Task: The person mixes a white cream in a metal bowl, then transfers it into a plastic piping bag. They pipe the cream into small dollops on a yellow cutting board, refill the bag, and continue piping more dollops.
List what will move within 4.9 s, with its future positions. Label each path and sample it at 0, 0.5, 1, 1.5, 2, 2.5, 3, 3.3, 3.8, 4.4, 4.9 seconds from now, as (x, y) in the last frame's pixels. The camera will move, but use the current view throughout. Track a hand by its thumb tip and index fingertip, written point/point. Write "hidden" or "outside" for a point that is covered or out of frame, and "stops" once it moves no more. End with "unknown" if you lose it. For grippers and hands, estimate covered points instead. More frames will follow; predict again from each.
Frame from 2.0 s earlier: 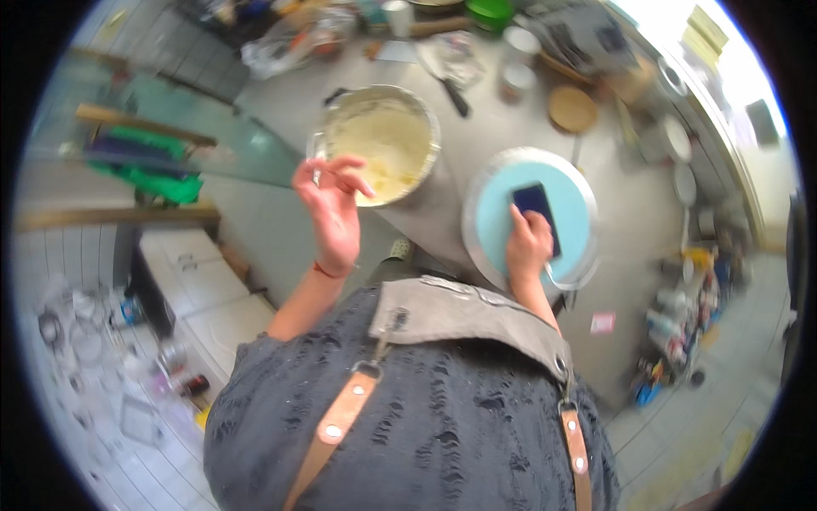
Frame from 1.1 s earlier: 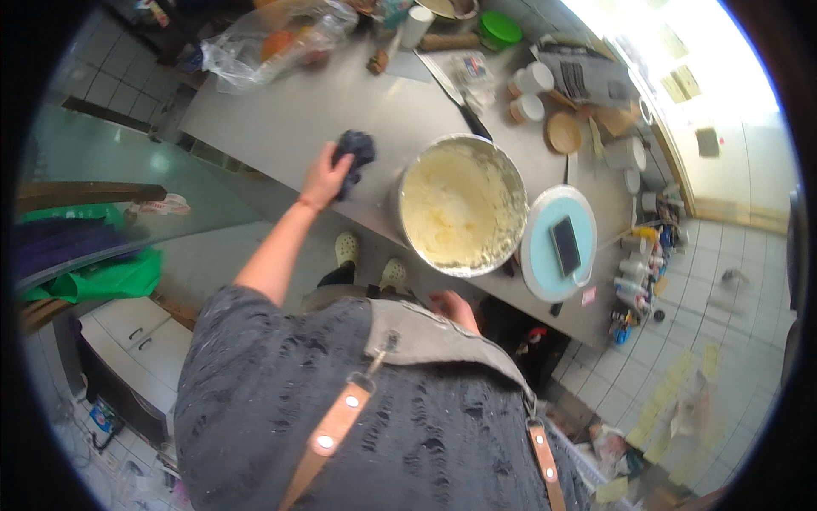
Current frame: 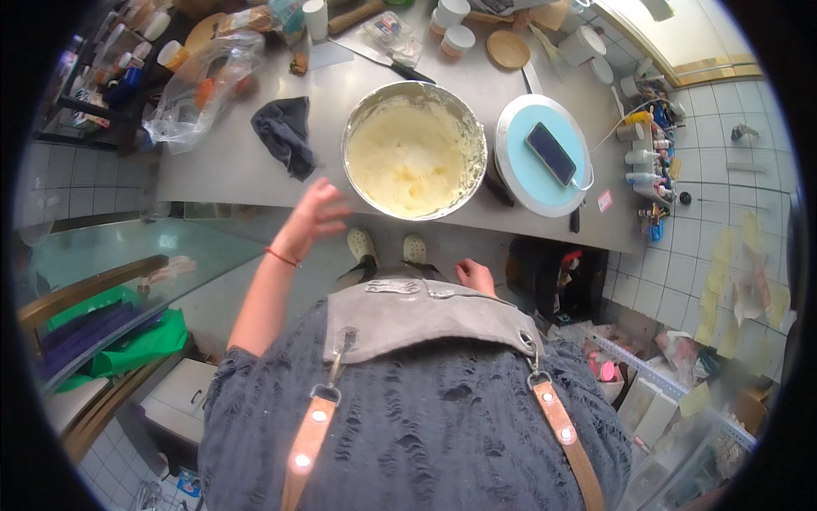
metal bowl of cream: (414, 152) (412, 160) (416, 188) (419, 186) (419, 186) (420, 184) (416, 185) (419, 184) (413, 195) (298, 450) (360, 510)
left hand: (320, 181)/(323, 178) (376, 217)/(393, 214) (417, 244)/(433, 234) (427, 239)/(434, 232) (430, 242)/(418, 228) (431, 244)/(418, 228) (430, 243)/(415, 228) (425, 238)/(422, 233) (414, 252)/(429, 238) (336, 435)/(325, 419) (371, 493)/(363, 486)
right hand: (456, 270)/(457, 266) (487, 264)/(489, 258) (457, 156)/(436, 148) (435, 152)/(423, 154) (436, 151)/(426, 151) (463, 157)/(445, 140) (459, 153)/(443, 139) (463, 167)/(452, 161) (482, 162)/(472, 143) (259, 325)/(267, 322) (225, 454)/(228, 452)

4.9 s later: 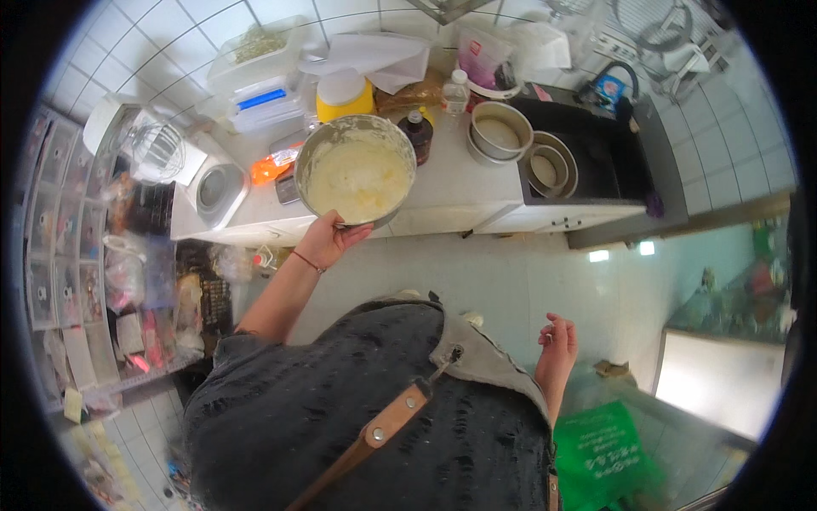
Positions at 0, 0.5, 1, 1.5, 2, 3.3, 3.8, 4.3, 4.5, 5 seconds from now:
metal bowl of cream: (356, 171) (354, 154) stops
left hand: (343, 219)/(359, 214) (356, 214)/(374, 217) (583, 151)/(581, 160) (611, 143)/(609, 152) (601, 124)/(605, 128) (593, 136)/(603, 137) (596, 139)/(590, 144) (586, 135)/(577, 141) (628, 125)/(621, 124) (616, 257)/(619, 256)
right hand: (560, 322)/(554, 321) (618, 205)/(617, 204) (605, 135)/(607, 122) (599, 132)/(594, 122) (617, 129)/(605, 126) (599, 139)/(595, 140) (599, 123)/(593, 124) (614, 101)/(600, 101) (672, 122)/(657, 115) (576, 301)/(579, 305)

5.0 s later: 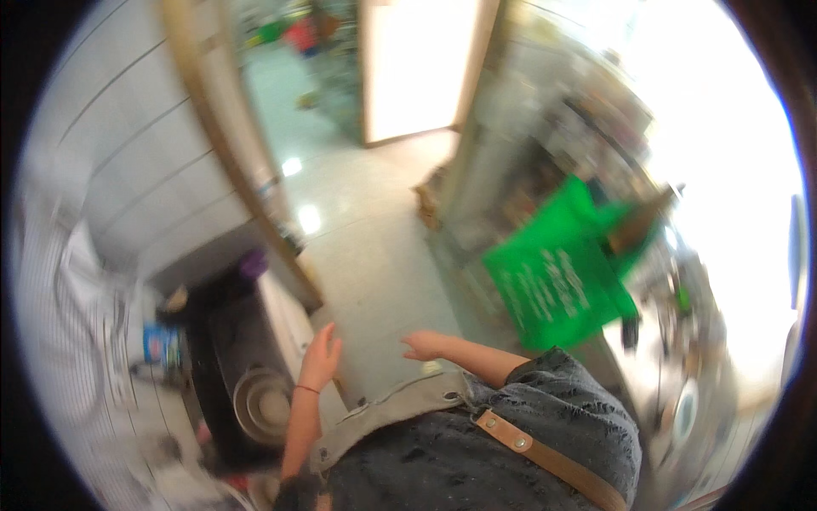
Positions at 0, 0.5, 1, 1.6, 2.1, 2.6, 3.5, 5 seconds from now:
metal bowl of cream: outside outside outside outside outside outside outside (362, 461)
purple towel: hidden (608, 226) (597, 238) (652, 306) (658, 300) (662, 324) hidden hidden
left hand: (343, 346)/(338, 332) (592, 374)/(604, 350) (572, 294)/(550, 287) (632, 340)/(641, 337) (613, 321)/(612, 299) (617, 334)/(630, 335) (614, 311)/(610, 297) (414, 470)/(416, 464)
right hand: (400, 357)/(399, 342) (532, 390)/(533, 384) (560, 391)/(565, 382) (607, 332)/(593, 312) (640, 302)/(634, 292) (626, 328)/(609, 333) (593, 358)/(591, 332) (427, 323)/(422, 317)

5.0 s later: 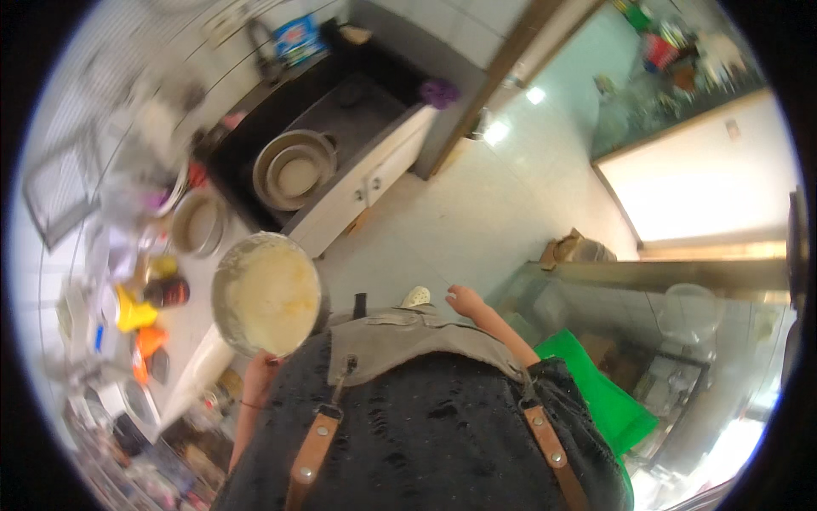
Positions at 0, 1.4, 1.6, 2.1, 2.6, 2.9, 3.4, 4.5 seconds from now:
metal bowl of cream: (268, 296) (604, 64) (610, 53) (612, 23) (606, 3) (617, 2) (645, 14) (677, 43)
left hand: (281, 350)/(288, 349) (574, 80)/(574, 84) (585, 68)/(583, 69) (596, 35)/(594, 36) (596, 11)/(594, 13) (607, 7)/(606, 9) (635, 16)/(634, 19) (670, 47)/(668, 50)
right hand: (447, 298)/(451, 291) (628, 151)/(627, 154) (634, 122)/(632, 125) (625, 78)/(623, 82) (621, 42)/(620, 44) (633, 62)/(633, 66) (644, 53)/(643, 56) (661, 49)/(659, 49)

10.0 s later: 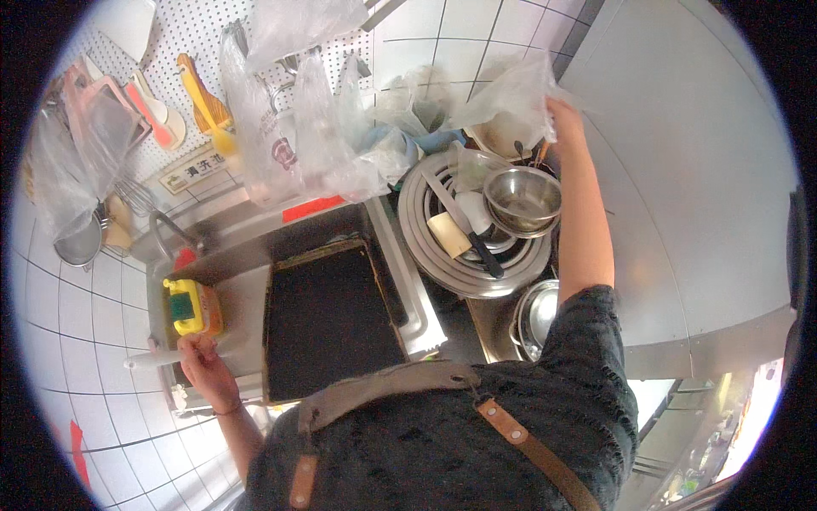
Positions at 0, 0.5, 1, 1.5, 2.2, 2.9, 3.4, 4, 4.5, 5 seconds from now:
white spatula: (176, 356) (189, 344) (218, 355) (239, 282) (278, 291) (297, 290) (255, 337) stops
clear plastic piping bag: (517, 102) (561, 122) (555, 117) (444, 246) (493, 287) (635, 178) (585, 77) (521, 101) stops
clear plastic piping bag: (416, 95) (416, 95) (416, 95) (416, 95) (416, 95) (416, 95) (416, 95) (416, 95) (416, 95) (399, 89)
left hand: (183, 341)/(198, 344) (189, 332)/(203, 332) (231, 336)/(241, 327) (273, 263)/(273, 232) (305, 273)/(316, 261) (313, 274)/(322, 262) (251, 320)/(261, 311) (261, 338)/(251, 321) (245, 331)/(254, 323) (255, 330)/(267, 323)
right hand: (543, 96)/(540, 100) (594, 128)/(586, 120) (581, 113)/(569, 100) (540, 195)/(528, 178) (545, 261)/(539, 250) (646, 172)/(649, 159) (612, 80)/(623, 86) (531, 86)/(531, 79) (529, 75)/(532, 65) (421, 95)/(429, 96)

